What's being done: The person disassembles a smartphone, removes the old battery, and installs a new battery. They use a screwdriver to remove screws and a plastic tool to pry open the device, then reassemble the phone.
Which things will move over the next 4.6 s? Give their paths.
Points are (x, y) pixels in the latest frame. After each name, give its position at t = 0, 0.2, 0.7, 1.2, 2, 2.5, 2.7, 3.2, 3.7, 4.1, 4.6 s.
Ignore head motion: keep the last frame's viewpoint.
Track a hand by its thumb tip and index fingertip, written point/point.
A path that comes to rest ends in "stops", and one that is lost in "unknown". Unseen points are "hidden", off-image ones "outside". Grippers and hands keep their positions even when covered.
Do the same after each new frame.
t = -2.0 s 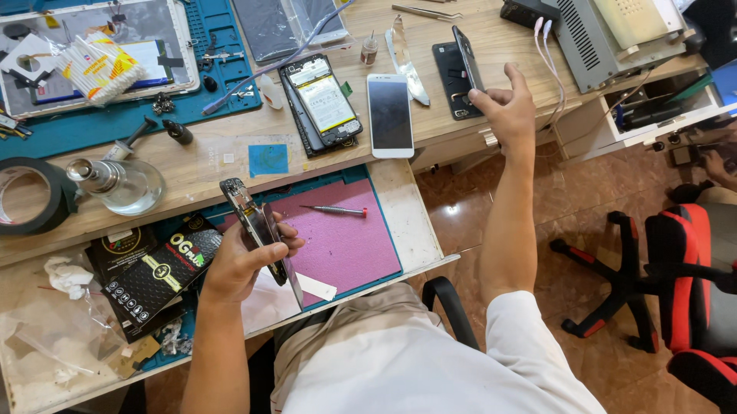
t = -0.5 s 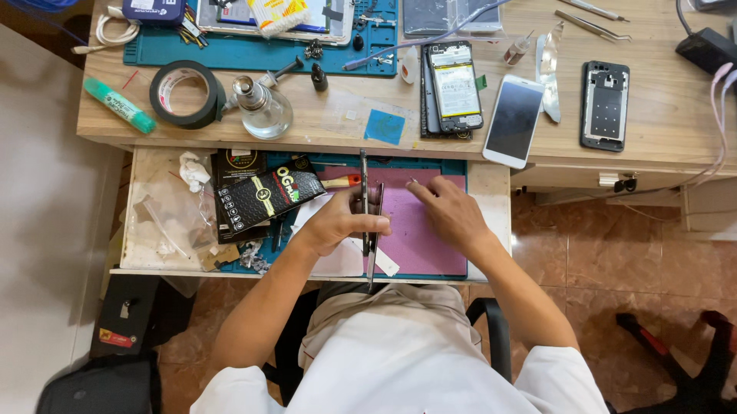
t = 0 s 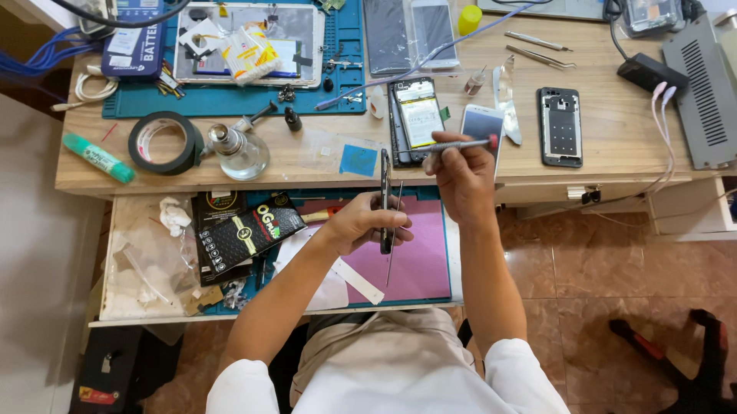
precision screwdriver with red cap: (454, 145) (433, 161) (422, 170) stops
left hand: (408, 218)/(405, 208) (409, 225)/(404, 212) (404, 232)/(401, 217) stops
right hand: (446, 154)/(439, 138) (425, 168)/(415, 161) (401, 187)/(410, 172) (397, 190)/(408, 178) stops

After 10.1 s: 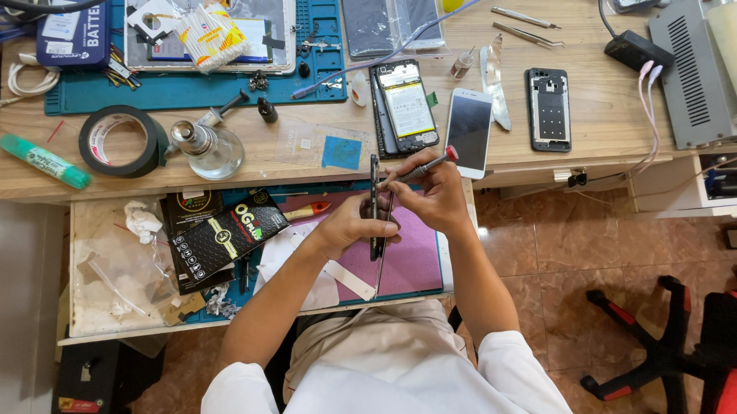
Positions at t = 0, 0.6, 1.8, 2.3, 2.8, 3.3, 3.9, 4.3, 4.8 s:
opened smartphone with black OG Plus screen protector: (377, 214) (377, 213) (377, 214) (377, 214) (357, 210) (310, 207) (293, 203) (286, 199) (286, 201)
precision screwdriver with red cap: (419, 170) (419, 171) (420, 171) (422, 170) (484, 161) (418, 180) (389, 212) (392, 213) hidden
left hand: (396, 231)/(391, 211) (397, 230)/(392, 211) (397, 231)/(393, 210) (395, 231)/(393, 210) (359, 226)/(384, 197) (292, 238)/(348, 188) (279, 233)/(331, 180) (273, 227)/(323, 174) (277, 229)/(323, 177)
right hand: (388, 185)/(397, 175) (389, 185)/(398, 173) (391, 184)/(399, 175) (389, 185)/(397, 173) (439, 159)/(455, 148) (395, 188)/(401, 175) (397, 231)/(390, 216) (395, 234)/(407, 221) (351, 209)/(346, 210)

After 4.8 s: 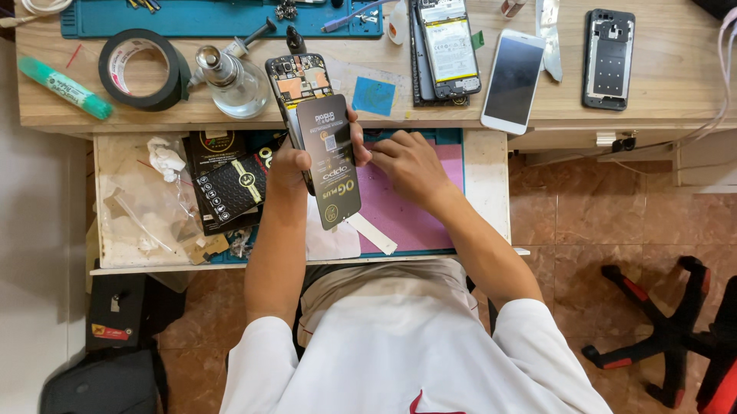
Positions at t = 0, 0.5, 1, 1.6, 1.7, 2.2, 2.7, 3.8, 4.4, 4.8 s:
right hand: (378, 158)/(372, 159) (368, 167)/(364, 172) (376, 177)/(365, 169) (372, 172)/(367, 178) (373, 173)/(367, 179) (374, 175)/(373, 183) (383, 166)/(365, 168) (374, 169)/(369, 172) (376, 173)/(374, 170) (383, 178)/(377, 175)

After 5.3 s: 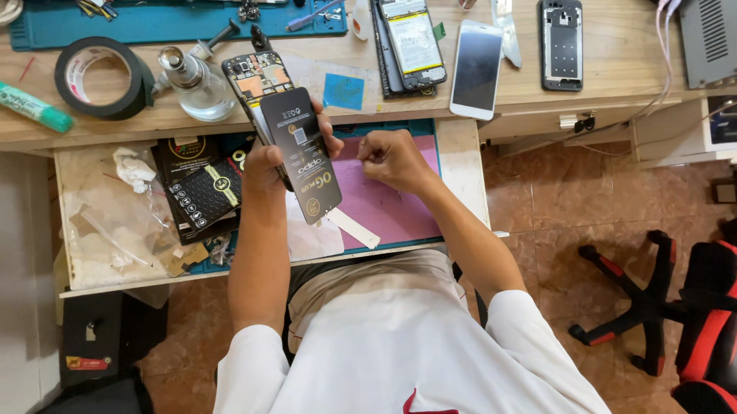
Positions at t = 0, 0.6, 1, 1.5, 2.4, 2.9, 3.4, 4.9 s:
black phone midframe with metal plate: (562, 45) (562, 45) (562, 45) (562, 45) (562, 45) (562, 45) (562, 45) (611, 37)
right hand: (366, 163)/(360, 159) (363, 170)/(358, 167) (354, 167)/(347, 165) (358, 164)/(351, 169) (363, 157)/(347, 155) (360, 163)/(348, 156) (367, 155)/(361, 147) (579, 60)/(580, 59)

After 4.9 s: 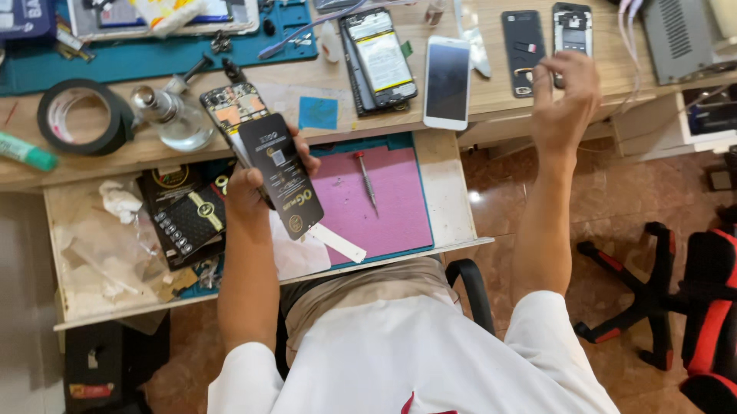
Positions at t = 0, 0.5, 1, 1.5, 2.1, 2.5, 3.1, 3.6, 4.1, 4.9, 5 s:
left hand: (259, 175)/(294, 131) (255, 184)/(295, 131) (255, 188)/(292, 133) (258, 186)/(297, 133) (251, 194)/(297, 141) (247, 194)/(296, 138) (246, 185)/(288, 134) (253, 183)/(293, 135) (257, 184)/(297, 137) stops
right hand: (541, 67)/(543, 66) (340, 183)/(324, 177) (347, 187)/(344, 188) (340, 185)/(340, 189) (342, 187)/(333, 183) (349, 176)/(344, 177) (464, 73)/(458, 77) (545, 33)/(533, 34) (555, 25)/(532, 29) (545, 28)/(538, 18) (546, 25)/(537, 17)

